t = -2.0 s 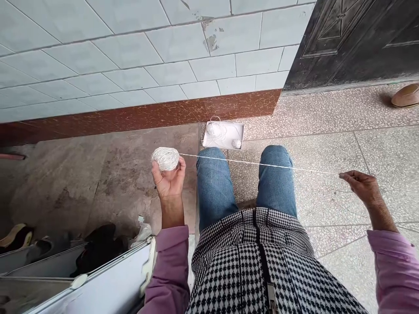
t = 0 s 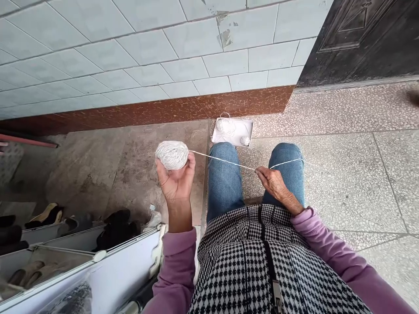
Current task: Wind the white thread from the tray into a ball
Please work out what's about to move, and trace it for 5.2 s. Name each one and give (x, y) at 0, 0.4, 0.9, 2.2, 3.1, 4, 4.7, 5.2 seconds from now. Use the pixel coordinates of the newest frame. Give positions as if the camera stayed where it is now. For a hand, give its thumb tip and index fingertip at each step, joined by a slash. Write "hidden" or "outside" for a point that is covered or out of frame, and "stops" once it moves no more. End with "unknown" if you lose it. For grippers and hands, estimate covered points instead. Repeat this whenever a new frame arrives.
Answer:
large white thread ball: (172, 154) (208, 145) (252, 183) (184, 147) (171, 154) (237, 156) (231, 161) (251, 198)
left hand: (152, 156)/(166, 150) (213, 144)/(206, 135) (246, 189)/(257, 170) (171, 146)/(176, 144) (164, 152)/(165, 149) (246, 164)/(237, 147) (230, 163)/(233, 153) (247, 197)/(257, 184)
right hand: (255, 170)/(255, 175) (259, 205)/(265, 218) (266, 171)/(265, 175) (348, 185)/(343, 188) (332, 163)/(328, 163) (249, 173)/(252, 182) (246, 181)/(251, 190) (254, 184)/(261, 189)

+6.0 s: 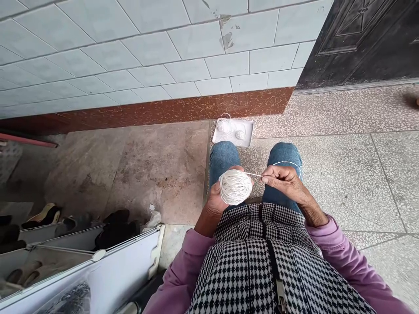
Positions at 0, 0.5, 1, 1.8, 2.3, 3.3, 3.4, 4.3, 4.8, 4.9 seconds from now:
large white thread ball: (235, 187) (225, 189) (214, 168) (234, 185) (233, 198) (233, 201) (233, 201) (238, 192) (239, 182) (236, 181)
left hand: (216, 184)/(241, 170) (201, 192)/(225, 174) (198, 167)/(215, 156) (233, 195)/(238, 171) (228, 210)/(240, 182) (218, 209)/(237, 183) (218, 209)/(237, 182) (241, 208)/(240, 177) (238, 187)/(248, 175) (236, 187)/(246, 176)
right hand: (260, 179)/(263, 186) (286, 166)/(285, 171) unknown

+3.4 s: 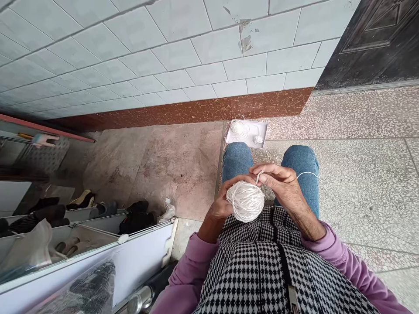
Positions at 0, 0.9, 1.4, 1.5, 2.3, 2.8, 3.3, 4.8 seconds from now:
large white thread ball: (246, 201) (252, 192) (252, 182) (249, 181) (252, 181) (252, 173) (257, 181) (184, 161)
left hand: (232, 207)/(250, 182) (254, 208)/(254, 177) (251, 187)/(261, 176) (249, 188)/(260, 177) (254, 189)/(259, 174) (248, 174)/(248, 161) (263, 183)/(262, 170) (165, 158)/(187, 150)
right hand: (257, 177)/(254, 175) (263, 171)/(259, 175) (274, 170)/(275, 184) (269, 177)/(270, 178) (272, 173)/(275, 183) (262, 175)/(265, 186) (267, 185)/(267, 193) (292, 178)/(295, 185)

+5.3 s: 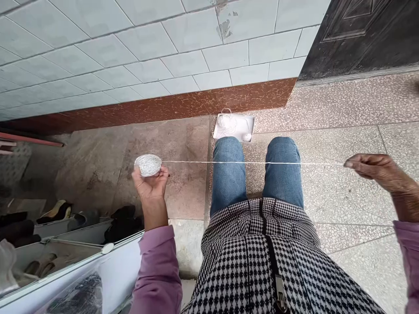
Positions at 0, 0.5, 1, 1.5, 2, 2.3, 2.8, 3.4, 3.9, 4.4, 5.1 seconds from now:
large white thread ball: (148, 165) (156, 168) (225, 161) (239, 166) (239, 174) (233, 164) (251, 193) (250, 188) (250, 208) (251, 191) (267, 191)
small white thread ball: (247, 137) (260, 141) (270, 144) stops
left hand: (132, 162)/(142, 163) (149, 164)/(153, 168) (218, 161)/(220, 154) (247, 173)/(239, 158) (239, 181)/(242, 164) (243, 172)/(234, 158) (252, 193)/(254, 194) (254, 191)/(256, 184) (243, 212)/(259, 195) (251, 193)/(257, 182) (271, 197)/(271, 183)

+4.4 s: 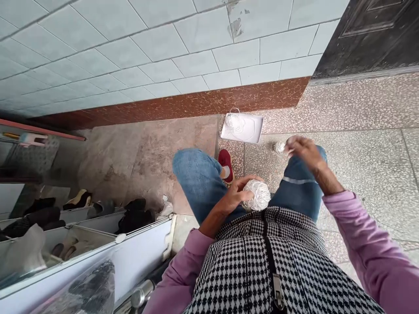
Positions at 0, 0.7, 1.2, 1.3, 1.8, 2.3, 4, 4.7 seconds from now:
large white thread ball: (256, 195) (272, 195) (266, 187) (261, 182) (242, 172) (253, 172) (188, 164) (220, 168)
small white thread ball: (280, 147) (278, 145) (245, 124) stops
left hand: (255, 198)/(263, 186) (277, 202)/(277, 187) (270, 188)/(270, 179) (263, 180)/(264, 173) (231, 166)/(238, 161) (260, 176)/(251, 161) (166, 160)/(184, 156) (204, 164)/(217, 158)
right hand: (286, 141)/(286, 145) (275, 146)/(280, 142) (254, 140)/(254, 145) (256, 154)/(252, 162) (280, 186)/(280, 192) (259, 206)/(272, 218) (310, 148)/(304, 147) (258, 177)/(257, 185)

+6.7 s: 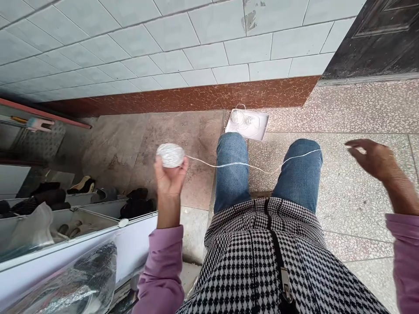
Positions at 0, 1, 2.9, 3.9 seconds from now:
large white thread ball: (170, 155) (262, 178) (117, 185) (277, 177)
left hand: (155, 152)/(165, 152) (252, 172)/(260, 165) (119, 177)/(112, 183) (279, 192)/(286, 168)
right hand: (343, 145)/(339, 145) (263, 156)/(266, 165) (327, 159)/(329, 165) (302, 162)/(297, 163)

